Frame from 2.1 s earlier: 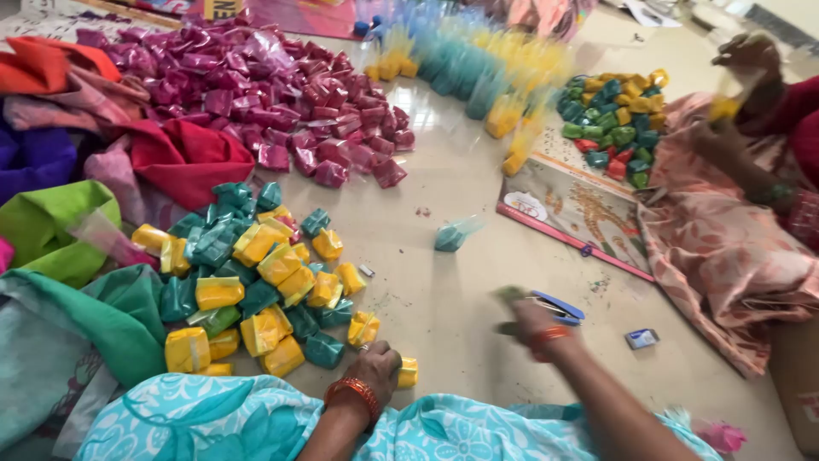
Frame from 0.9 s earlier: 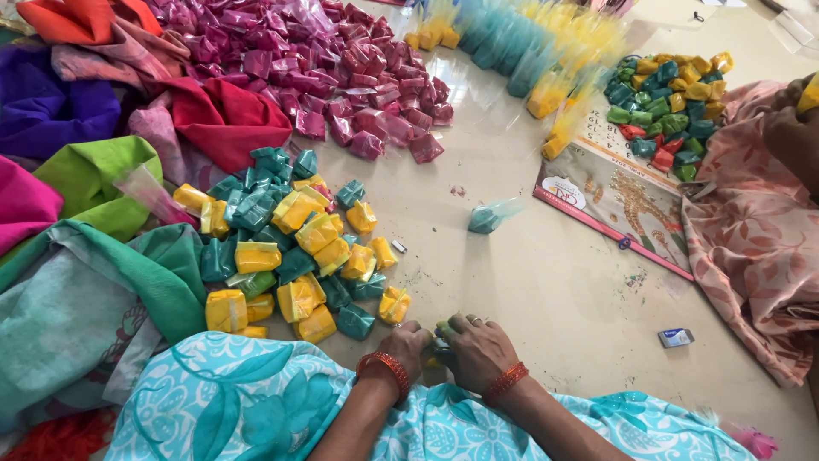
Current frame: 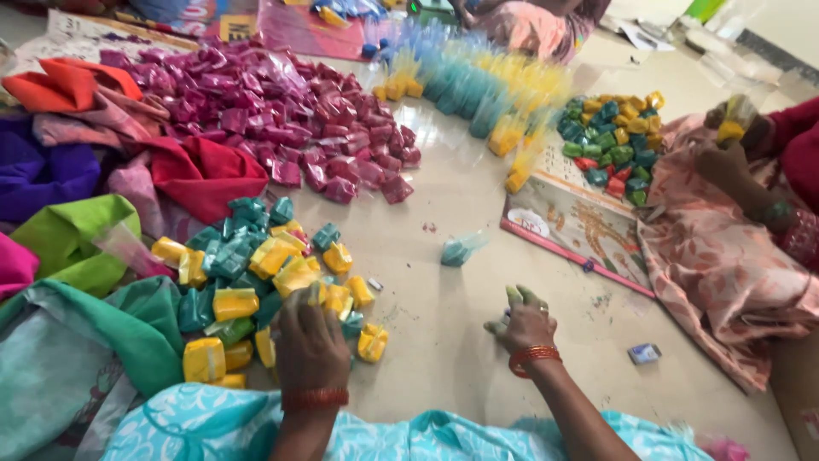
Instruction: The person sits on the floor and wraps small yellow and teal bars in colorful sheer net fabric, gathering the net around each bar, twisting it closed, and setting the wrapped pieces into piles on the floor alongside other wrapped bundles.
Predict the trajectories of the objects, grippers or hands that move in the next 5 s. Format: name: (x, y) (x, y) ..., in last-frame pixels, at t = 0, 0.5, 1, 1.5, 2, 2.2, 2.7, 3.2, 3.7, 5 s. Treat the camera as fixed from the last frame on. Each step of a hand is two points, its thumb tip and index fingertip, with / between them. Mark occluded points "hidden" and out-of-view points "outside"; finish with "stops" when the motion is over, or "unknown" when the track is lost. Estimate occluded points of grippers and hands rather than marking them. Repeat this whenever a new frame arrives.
blue stapler: (509, 314) (561, 324) stops
teal packet in clear wrap: (456, 252) (457, 256) (418, 349) (426, 366) (499, 317) (454, 351) (471, 319) (451, 344) (451, 344) (459, 341)
left hand: (335, 326)/(327, 304) (414, 435)/(412, 427) (387, 342)/(411, 343) (396, 354)/(408, 345) (397, 370)/(399, 370) (400, 374)/(403, 373) (400, 380)/(403, 380) (409, 388)/(401, 362) (407, 388)/(379, 364) (373, 356)/(365, 352)
right hand: (491, 327)/(509, 294) (466, 265)/(471, 261) (460, 331)/(455, 334) (465, 349)/(458, 359) (531, 318)/(524, 302) (465, 367)/(468, 355) (511, 315)/(498, 307) (533, 282)/(542, 289) (530, 300)/(529, 289) (471, 329)/(478, 320)

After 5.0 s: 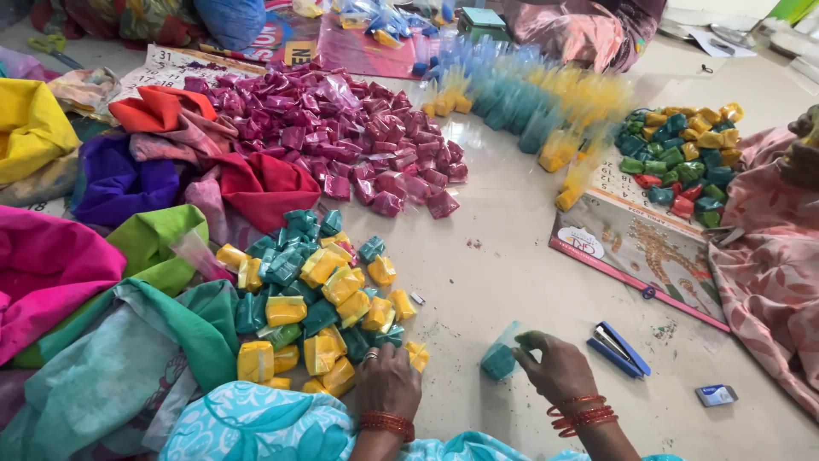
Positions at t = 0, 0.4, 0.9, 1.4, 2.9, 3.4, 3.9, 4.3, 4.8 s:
teal packet in clear wrap: (499, 360) (498, 358) (530, 333) (501, 352) (492, 365) (503, 354) (479, 368) (473, 401) (455, 403)
yellow wrapped packet: (415, 356) (297, 287) (306, 290) stops
left hand: (411, 369)/(403, 365) (352, 312)/(317, 309) outside (449, 422)/(454, 396) (439, 389)/(433, 358) (439, 391)/(437, 373) (439, 390)/(437, 375) (454, 360)/(454, 349) (456, 366)/(468, 359)
right hand: (512, 349)/(520, 340) (509, 349)/(515, 343) (563, 330)/(556, 320) (557, 326)/(572, 328) (496, 359)/(510, 349) (519, 343)/(524, 340) (493, 375)/(493, 345) (492, 372)/(488, 365) (498, 383)/(489, 369)

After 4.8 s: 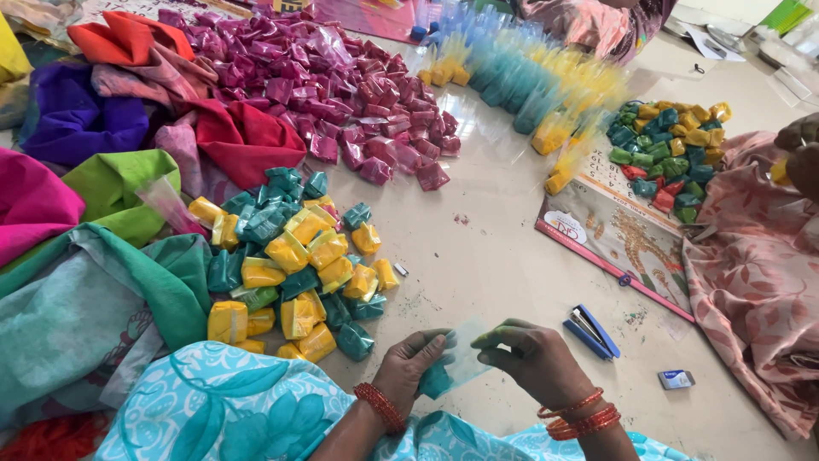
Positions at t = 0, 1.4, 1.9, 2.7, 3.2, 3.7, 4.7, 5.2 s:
teal packet in clear wrap: (436, 376) (477, 391) (447, 371) (437, 363) (435, 364) (446, 361) (437, 355) (435, 360)
left hand: (440, 340)/(451, 334) (478, 376)/(478, 368) (426, 331)/(439, 332) (428, 335)/(435, 331) (439, 340)/(440, 334) (454, 356)/(443, 333) (433, 356)/(426, 342) (413, 352)/(420, 346)
right hand: (482, 359)/(475, 346) (478, 348)/(491, 341) (474, 356)/(475, 345) (446, 365)/(463, 348) (475, 350)/(477, 338) (455, 362)/(454, 347) stops

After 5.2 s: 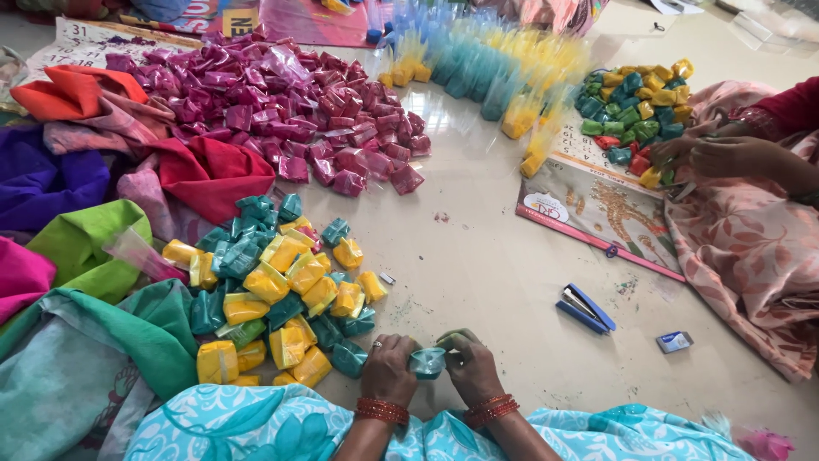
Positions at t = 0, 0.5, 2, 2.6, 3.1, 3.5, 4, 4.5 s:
teal packet in clear wrap: (427, 362) (431, 362) (432, 369) (435, 370) (430, 372) (431, 376) (427, 372) (423, 385)
left hand: (405, 358)/(411, 351) (415, 366)/(413, 355) (409, 361)/(417, 357) (411, 362)/(417, 355) (406, 369)/(415, 362) (407, 369)/(417, 366) (421, 372)/(416, 360) (416, 358)/(417, 353)
right hand: (445, 356)/(440, 347) (450, 359)/(448, 347) (450, 363)/(442, 355) (445, 366)/(441, 353) (448, 369)/(444, 358) (448, 372)/(441, 363) (439, 369)/(446, 362) (433, 359)/(435, 344)

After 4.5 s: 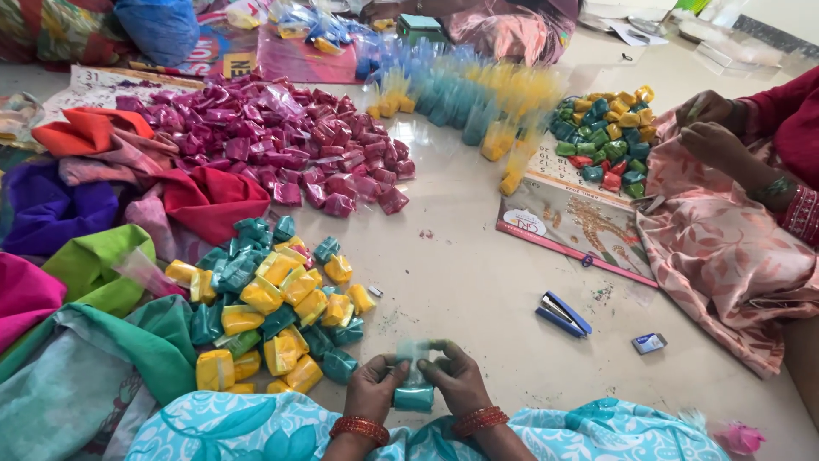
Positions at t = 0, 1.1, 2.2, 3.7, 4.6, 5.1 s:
left hand: (406, 364)/(408, 361) (412, 363)/(413, 362) (408, 368)/(407, 351) (409, 377)/(412, 367) (406, 389)/(406, 383) (408, 392)/(408, 389)
right hand: (423, 365)/(425, 351) (432, 362)/(427, 345) (433, 368)/(427, 353) (428, 377)/(423, 365) (425, 392)/(425, 385) (541, 323)/(564, 296)

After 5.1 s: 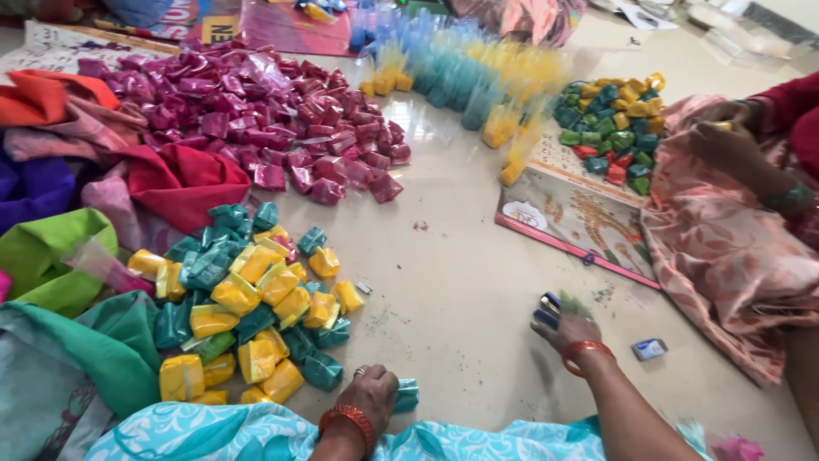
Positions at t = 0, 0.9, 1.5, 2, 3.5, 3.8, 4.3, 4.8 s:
blue stapler: (549, 311) (403, 390) (399, 382) (404, 381) (547, 340) stops
teal packet in clear wrap: (404, 394) (405, 398) (407, 396) (408, 391) (139, 235) stops
left hand: (392, 392)/(392, 389) (391, 392)/(392, 390) (391, 394)/(393, 389) (392, 387)/(394, 380) (398, 330)/(402, 330) (359, 413)/(349, 410) (341, 415)/(351, 398) (338, 429)/(360, 384)
right hand: (534, 322)/(560, 295) (414, 401)/(407, 365) (415, 392)/(409, 373) (418, 392)/(415, 375) (438, 361)/(445, 318) (436, 338)/(437, 327) (370, 296)/(354, 277) (538, 303)/(530, 294)

